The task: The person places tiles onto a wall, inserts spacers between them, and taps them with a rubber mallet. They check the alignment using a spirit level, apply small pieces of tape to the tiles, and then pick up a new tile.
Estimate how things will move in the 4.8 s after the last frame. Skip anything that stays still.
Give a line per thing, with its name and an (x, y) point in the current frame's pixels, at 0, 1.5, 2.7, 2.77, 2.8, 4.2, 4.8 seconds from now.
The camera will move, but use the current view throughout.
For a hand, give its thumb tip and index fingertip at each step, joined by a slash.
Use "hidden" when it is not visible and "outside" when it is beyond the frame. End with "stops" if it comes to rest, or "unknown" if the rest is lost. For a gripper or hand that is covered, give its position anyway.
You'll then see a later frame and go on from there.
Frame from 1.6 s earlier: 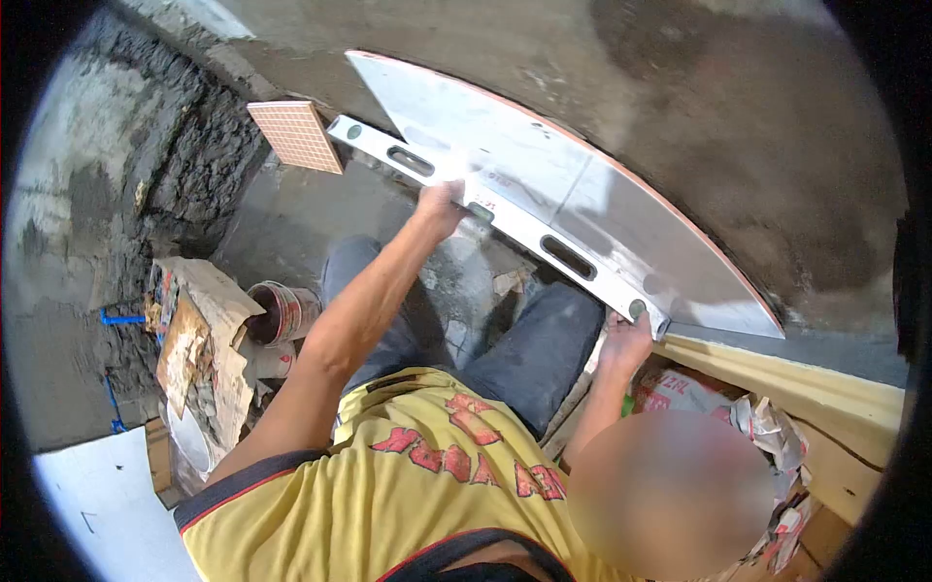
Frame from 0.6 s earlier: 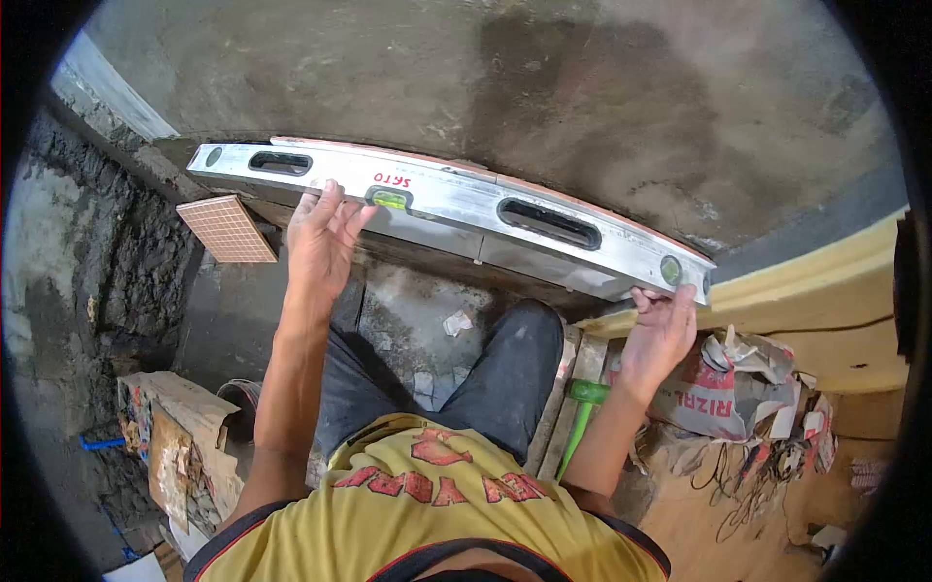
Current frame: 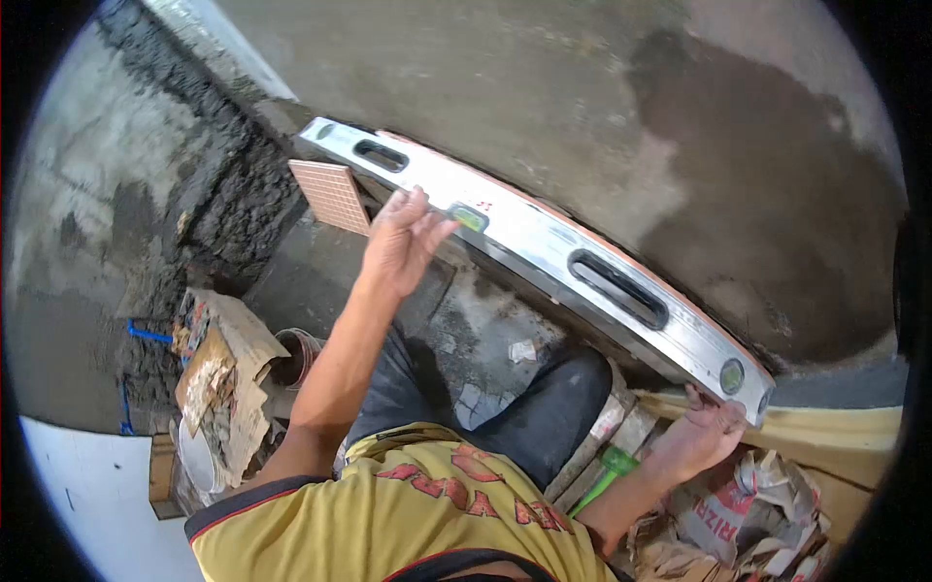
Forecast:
silver spirit level: (478, 212) (315, 76) (316, 83) (320, 86) (320, 86) (319, 84) (166, 236)
left hand: (417, 188)/(424, 192) (414, 191)/(399, 177) (415, 192)/(398, 175) (414, 193)/(397, 176) (415, 194)/(397, 177) (415, 193)/(400, 184) (223, 248)/(204, 247)
right hand: (736, 405)/(727, 396) (440, 346)/(448, 343) (440, 341)/(447, 336) (439, 340)/(447, 335) (439, 341)/(447, 335) (443, 340)/(448, 334) (455, 348)/(465, 350)

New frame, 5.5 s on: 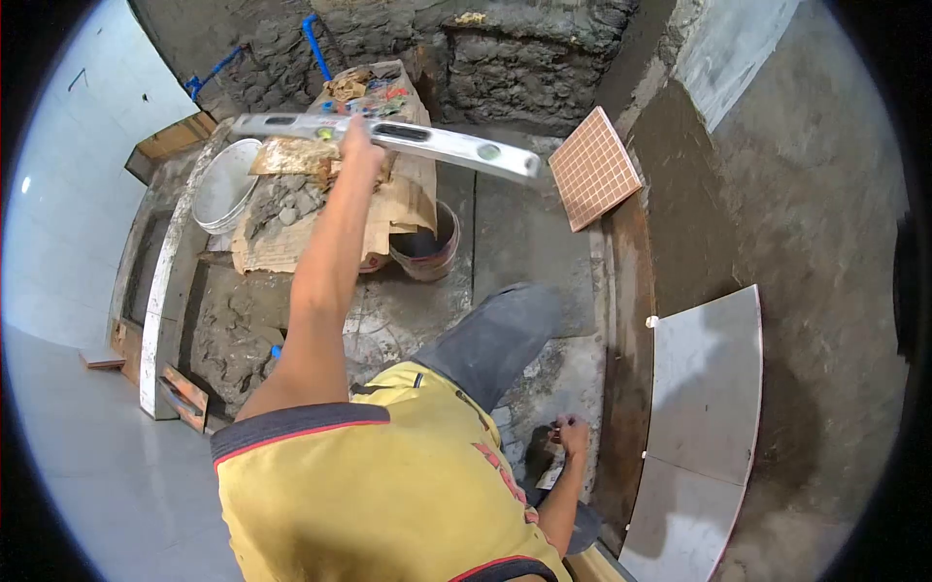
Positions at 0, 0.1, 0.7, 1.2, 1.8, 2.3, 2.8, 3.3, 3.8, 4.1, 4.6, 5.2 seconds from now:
silver spirit level: (338, 129) (328, 128) (367, 137) (371, 146) stops
small torn cardboard scrap: (564, 433) (564, 433) (564, 433) (564, 433) (562, 428) (599, 397) (585, 411) (581, 455) (608, 424) (625, 404) (647, 417) (649, 406)
left hand: (358, 109)/(365, 112) (342, 105)/(353, 109) (410, 144)/(411, 138) (548, 321)/(550, 308) (557, 334)/(564, 328) (597, 401)/(597, 395) (584, 418)/(587, 416) (584, 451)/(577, 450) (606, 431)/(607, 437) (636, 383)/(633, 388) (657, 397)/(653, 375) (650, 386)/(653, 377)
right hand: (560, 416)/(558, 418) (557, 419)/(555, 422) (568, 428)/(569, 427) (604, 485)/(605, 487) (560, 429)/(573, 436) (598, 402)/(609, 396) (592, 417)/(594, 422) (588, 448)/(587, 452) (652, 490)/(652, 498) (709, 531)/(713, 535) (738, 487)/(747, 483) (747, 455)/(758, 451)

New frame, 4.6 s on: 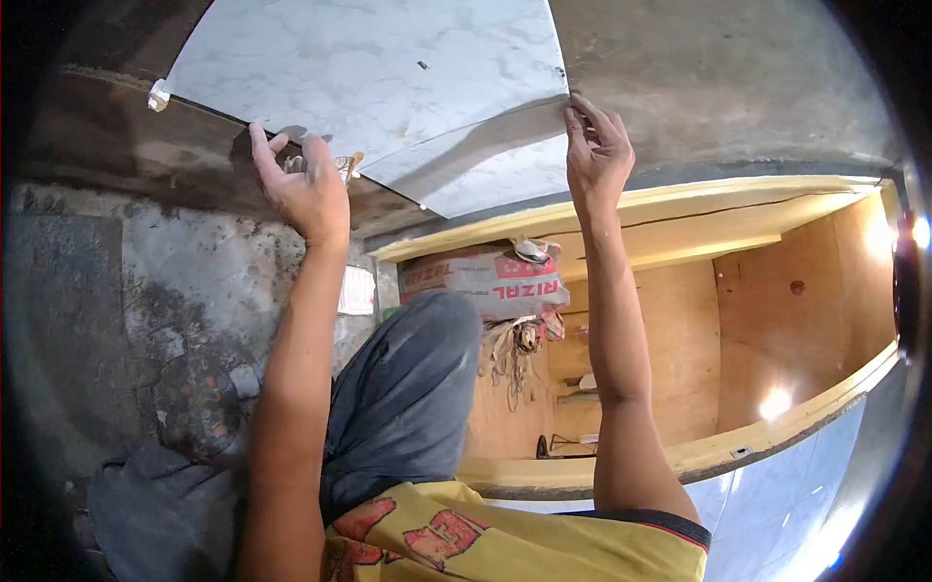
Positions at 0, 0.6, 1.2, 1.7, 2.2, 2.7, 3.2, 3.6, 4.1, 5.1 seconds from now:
small torn cardboard scrap: (341, 166) (307, 160) (355, 220) (302, 163) (309, 150) (296, 147) (305, 147) (282, 170) (242, 180) (238, 298)
left hand: (312, 136)/(257, 126) (275, 139)/(255, 127) (353, 180)/(346, 185) (285, 153)/(247, 126) (278, 142)/(251, 123) (269, 150)/(250, 125) (273, 149)/(249, 124) (248, 148)/(235, 132) (208, 158)/(209, 152) (236, 244)/(206, 240)
right hand: (575, 112)/(578, 100) (567, 81)/(572, 67) (566, 75)/(570, 63) (552, 47)/(557, 33) (539, 37)/(552, 28) (540, 30)/(548, 25) (541, 30)/(549, 25) (584, 38)/(585, 26) (543, 136)/(581, 114) (473, 245)/(465, 250)

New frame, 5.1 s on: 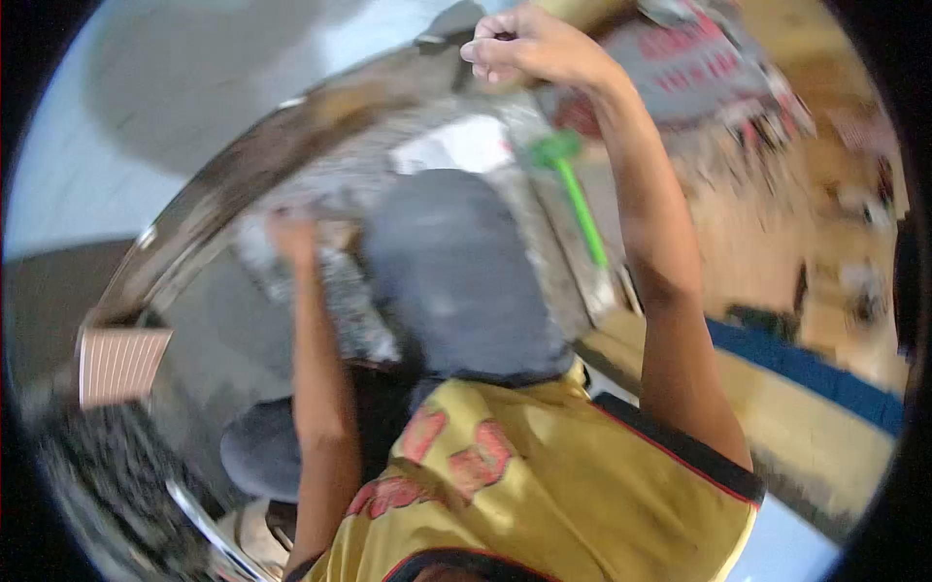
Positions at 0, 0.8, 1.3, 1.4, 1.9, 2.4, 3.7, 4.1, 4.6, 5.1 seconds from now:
green rubber mallet: (572, 189) (569, 144) (292, 159) (283, 182) (284, 173) (265, 172) (383, 190) (365, 190) (339, 204) (353, 210)
left hand: (302, 200)/(287, 210) (169, 208)/(168, 217) (140, 192)/(162, 191) (134, 196)/(164, 191) (133, 206)/(178, 191) (139, 209)/(178, 187) (271, 89)/(255, 118) unknown
right hand: (471, 63)/(481, 71) (571, 169)/(574, 159) (324, 165)/(304, 134) (316, 181)/(299, 156) (312, 177)/(309, 158) (294, 180)/(293, 156) (398, 212)/(393, 198) (377, 212)/(368, 199) (360, 225)/(354, 211) (362, 218)/(362, 203)

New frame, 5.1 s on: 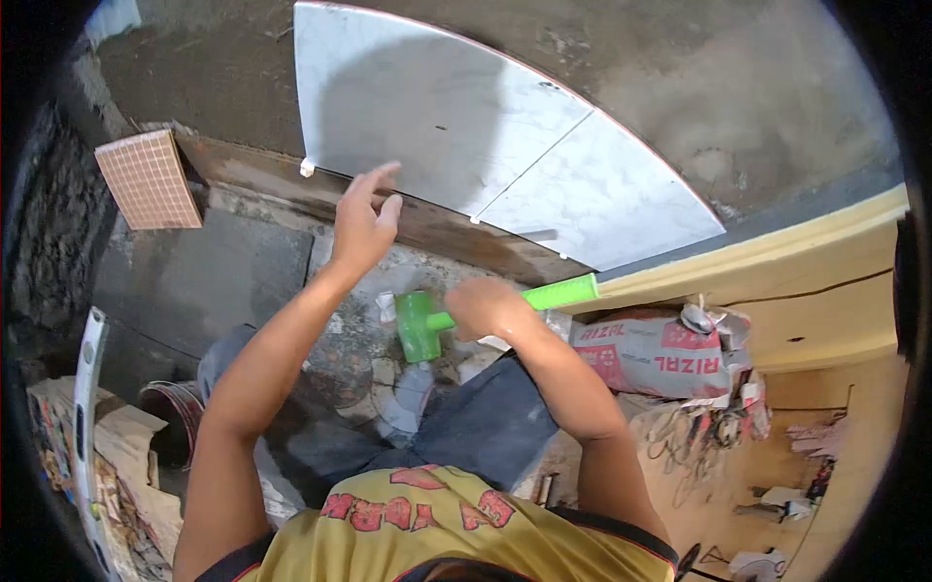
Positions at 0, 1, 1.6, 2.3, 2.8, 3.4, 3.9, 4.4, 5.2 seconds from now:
green rubber mallet: (459, 316) (421, 325) (527, 326) (525, 319) (535, 318) (541, 316) (487, 298) (518, 312) (509, 315)
left hand: (396, 201)/(394, 167) (309, 163)/(309, 164) (467, 225)/(460, 222) (465, 224)/(453, 220) (467, 222)/(455, 221) (466, 228)/(454, 221) (367, 191)/(334, 185) (374, 191)/(344, 176) (343, 129)/(323, 106)
right hand: (468, 327)/(470, 318) (437, 328)/(435, 319) (521, 339)/(524, 328) (528, 336)/(525, 322) (540, 331)/(536, 320) (545, 339)/(546, 330) (500, 329)/(502, 318) (507, 329)/(514, 322) (509, 333)/(525, 327)

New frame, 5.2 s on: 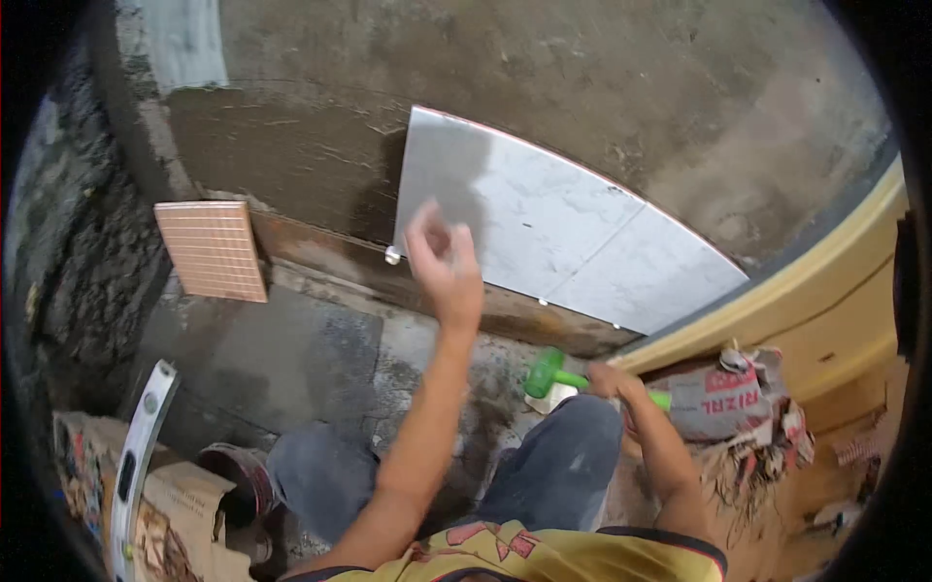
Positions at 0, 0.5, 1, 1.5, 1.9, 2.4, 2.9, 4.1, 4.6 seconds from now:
green rubber mallet: (575, 381) (559, 400) (580, 399) (577, 405) (594, 406) (598, 395) (556, 381) stops
small torn cardboard scrap: (457, 385) (457, 385) (457, 385) (457, 385) (457, 385) (457, 385) (469, 376) (484, 275) (490, 265)
left hand: (463, 227)/(444, 205) (519, 161)/(532, 137) (605, 197)/(623, 183) (384, 126)/(372, 119) (453, 303)/(445, 308) (449, 372)/(443, 361) (470, 378)/(466, 367) (469, 274)/(471, 254) (485, 275)/(484, 252)
right hand: (576, 397)/(589, 391) (567, 445)/(565, 432) (588, 436)/(584, 423) (580, 446)/(578, 441) (590, 424)/(593, 417) (570, 389)/(572, 379) (548, 346)/(545, 339) (493, 270)/(484, 268) (495, 276)/(490, 270)

